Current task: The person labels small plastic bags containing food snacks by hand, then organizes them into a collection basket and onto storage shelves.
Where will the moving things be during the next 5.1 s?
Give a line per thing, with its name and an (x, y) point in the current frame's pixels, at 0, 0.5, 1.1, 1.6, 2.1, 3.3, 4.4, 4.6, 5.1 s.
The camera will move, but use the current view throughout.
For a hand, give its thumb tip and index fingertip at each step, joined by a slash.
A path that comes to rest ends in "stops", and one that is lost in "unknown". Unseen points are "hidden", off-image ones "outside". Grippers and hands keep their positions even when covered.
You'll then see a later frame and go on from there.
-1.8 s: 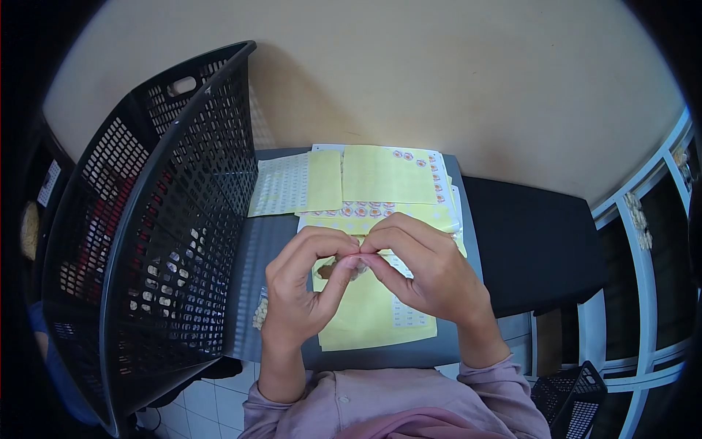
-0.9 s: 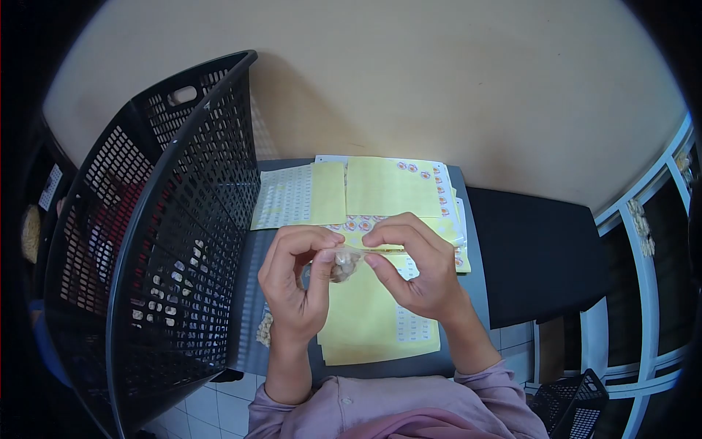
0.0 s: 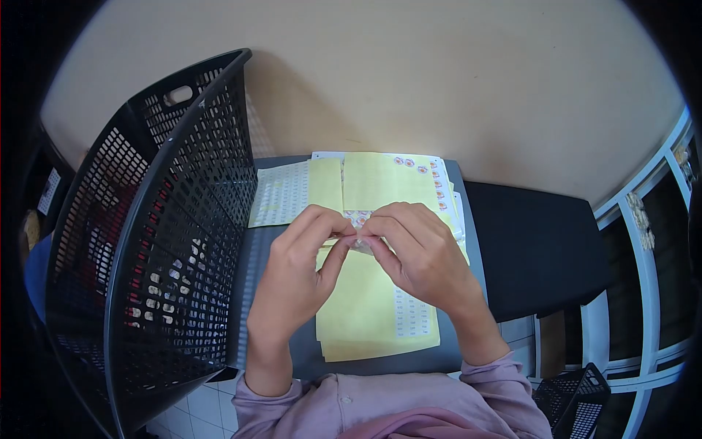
small clear bag of white snacks: (360, 244) (362, 242) (368, 246) (381, 253) (390, 267) (354, 247) (353, 253) (378, 260) (351, 267)
left hand: (346, 240)/(346, 230) (344, 237)/(345, 230) (356, 241)/(356, 229) (364, 247)/(360, 238) (373, 260)/(360, 256) (357, 262)/(355, 263) (339, 261)/(336, 261) (370, 276)/(361, 253) (344, 257)/(354, 254)
right hand: (370, 241)/(375, 232) (374, 237)/(378, 230) (371, 239)/(378, 233) (381, 237)/(387, 233) (395, 246)/(400, 239) (358, 258)/(364, 250) (367, 255)/(370, 256) (389, 258)/(386, 261) (419, 276)/(435, 255)

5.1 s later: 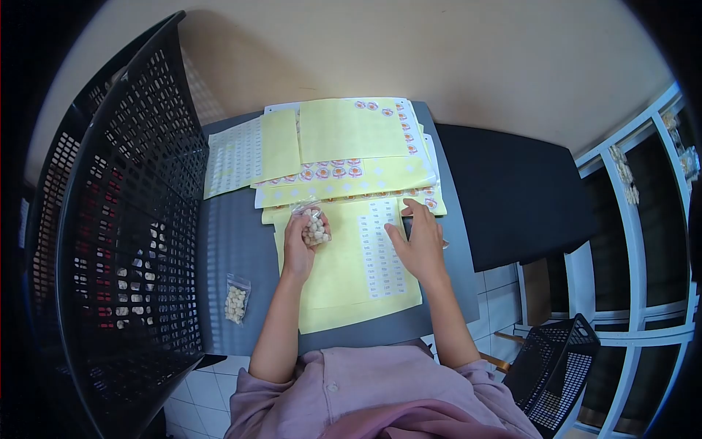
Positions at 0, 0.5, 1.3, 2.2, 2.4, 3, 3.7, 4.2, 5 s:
small clear bag of white snacks: (314, 226) (309, 229) (328, 210) (342, 211) (343, 210) (335, 207) (344, 214) (337, 210) (346, 214)
yellow sheet of small white labels: (350, 264) (346, 262) (344, 272) (348, 276) (347, 273) (349, 279) stops
tiny white label sticker: hidden hidden hidden (365, 232) (380, 225) (412, 235) (369, 214) (345, 211) (348, 214)
left hand: (305, 216)/(316, 211) (341, 236)/(325, 218) (348, 231)/(340, 200) (355, 232)/(352, 204) (350, 231)/(343, 204) (349, 216)/(346, 202) (351, 225)/(348, 203) (350, 226)/(341, 202) (356, 230)/(350, 207)
right hand: (391, 228)/(407, 203) (386, 213)/(389, 197) (358, 233)/(363, 223) (367, 238)/(371, 232) (381, 230)/(382, 227) (416, 234)/(418, 221) (374, 215)/(382, 204) (353, 214)/(368, 202) (356, 211)/(367, 194)

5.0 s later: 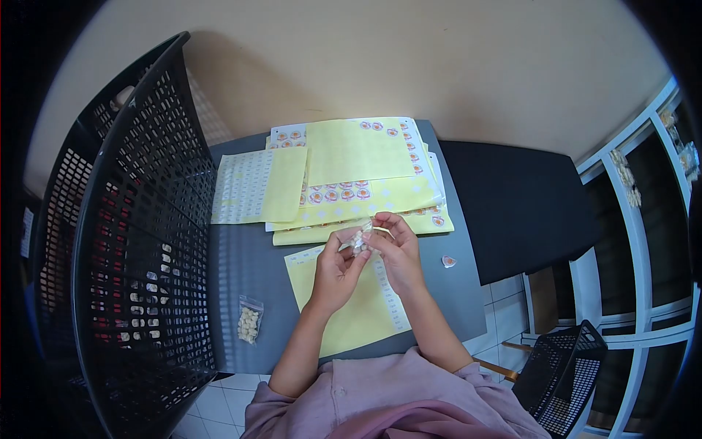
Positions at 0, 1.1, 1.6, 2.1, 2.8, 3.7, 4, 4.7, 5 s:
small clear bag of white snacks: (358, 239) (366, 248) (475, 180) (449, 155) stops
small clear bag of white snacks: (249, 320) (249, 320) (249, 320) (252, 318) (307, 289) (339, 298) (335, 287) (355, 249) (336, 248)
left hand: (367, 253)/(360, 230) (364, 245)/(369, 232) (421, 259)/(386, 198) (245, 318)/(220, 305) (322, 299)/(289, 265) (330, 287)/(327, 285) (320, 276)/(317, 278) (342, 252)/(347, 239) (326, 239)/(344, 238)
right hand: (366, 235)/(377, 217) (375, 246)/(382, 224) (470, 195)/(473, 183) (450, 157)/(456, 155) (383, 252)/(381, 235) (340, 286)/(344, 280) (345, 271)/(346, 269) (379, 233)/(376, 227) (390, 266)/(403, 245)

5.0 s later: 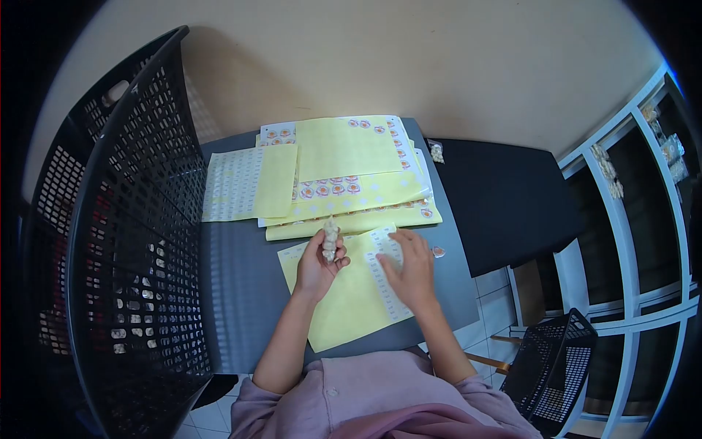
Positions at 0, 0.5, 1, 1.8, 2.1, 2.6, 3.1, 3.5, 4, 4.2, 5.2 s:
small clear bag of white snacks: (330, 240) (336, 239) (340, 235) (341, 234) (343, 236) (357, 219) (358, 237) (355, 238) (354, 242) (355, 241) (380, 259)
tiny white label sticker: hidden hidden hidden hidden (367, 258) (399, 257) (393, 244) (364, 235) (357, 235) (362, 238) (389, 253)
left hand: (321, 231)/(337, 230) (327, 232)/(340, 237) (359, 261)/(338, 228) (364, 253)/(356, 229) (362, 259)/(354, 235) (370, 246)/(349, 216) (374, 251)/(365, 224) (372, 248)/(364, 222) (372, 249)/(362, 221) (372, 250)/(362, 220) (397, 273)/(395, 238)
right hand: (384, 255)/(396, 236) (367, 269)/(388, 242) (393, 240)/(411, 213) (368, 263)/(375, 252) (370, 265)/(375, 262) (398, 261)/(401, 254) (395, 247)/(425, 229) (369, 236)/(392, 213) (362, 237)/(386, 202) (356, 246)/(385, 206) (399, 252)/(402, 242)

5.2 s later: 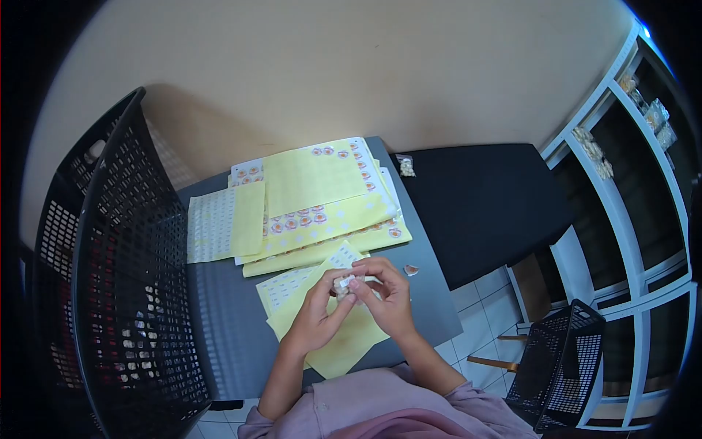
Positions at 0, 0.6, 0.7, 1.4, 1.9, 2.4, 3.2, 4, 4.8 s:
small clear bag of white snacks: (343, 286) (427, 189) (413, 186) stops
small clear bag of white snacks: hidden hidden hidden hidden hidden (99, 381) (122, 334) (129, 380) (289, 321)
left hand: (356, 300)/(350, 268) (265, 337)/(250, 321) (240, 356)/(227, 347) (230, 368)/(227, 365) (235, 381)/(226, 379) outside outside/(213, 437) (269, 420)/(265, 398) (275, 316)/(268, 311)
right hand: (354, 281)/(357, 271) (431, 182)/(435, 183) (417, 178)/(422, 179) (406, 191)/(422, 174) (345, 100)/(352, 71) (51, 329)/(51, 326) (118, 326)/(120, 322) (73, 336)/(65, 325) (285, 315)/(278, 307)

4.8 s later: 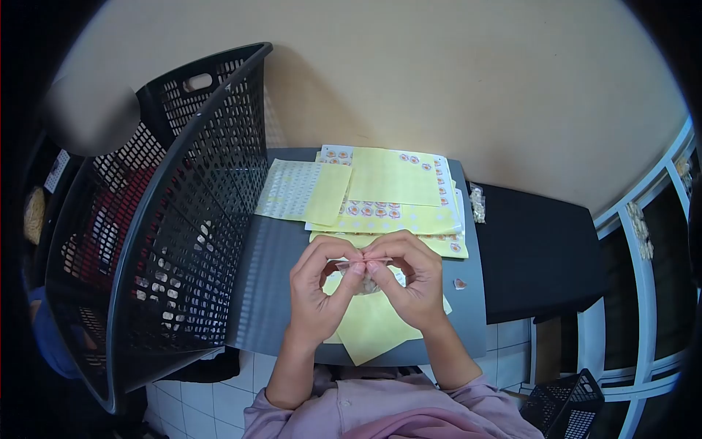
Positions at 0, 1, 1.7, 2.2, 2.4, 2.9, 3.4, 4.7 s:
small clear bag of white snacks: (364, 278) (345, 260) (368, 261) (371, 267) (370, 266) (357, 250) (370, 254) (376, 266)
yellow sheet of small white labels: (376, 307) (376, 307) (380, 304) (379, 304) (379, 304) (387, 294) stops
tiny white label sticker: hidden hidden hidden hidden (395, 282) (424, 276) (415, 265) (386, 257)
left hand: (360, 265)/(357, 258) (345, 235)/(351, 243) (381, 282)/(377, 262) (380, 287)/(388, 268) (380, 286)/(385, 267) (372, 263)/(359, 239) (378, 265)/(375, 241) (383, 270)/(384, 258)
right hand: (370, 266)/(368, 257) (403, 248)/(408, 228) (394, 286)/(409, 268) (393, 288)/(400, 282) (398, 286)/(401, 282) (425, 277)/(429, 266) (415, 270)/(424, 256) (397, 264)/(399, 214)

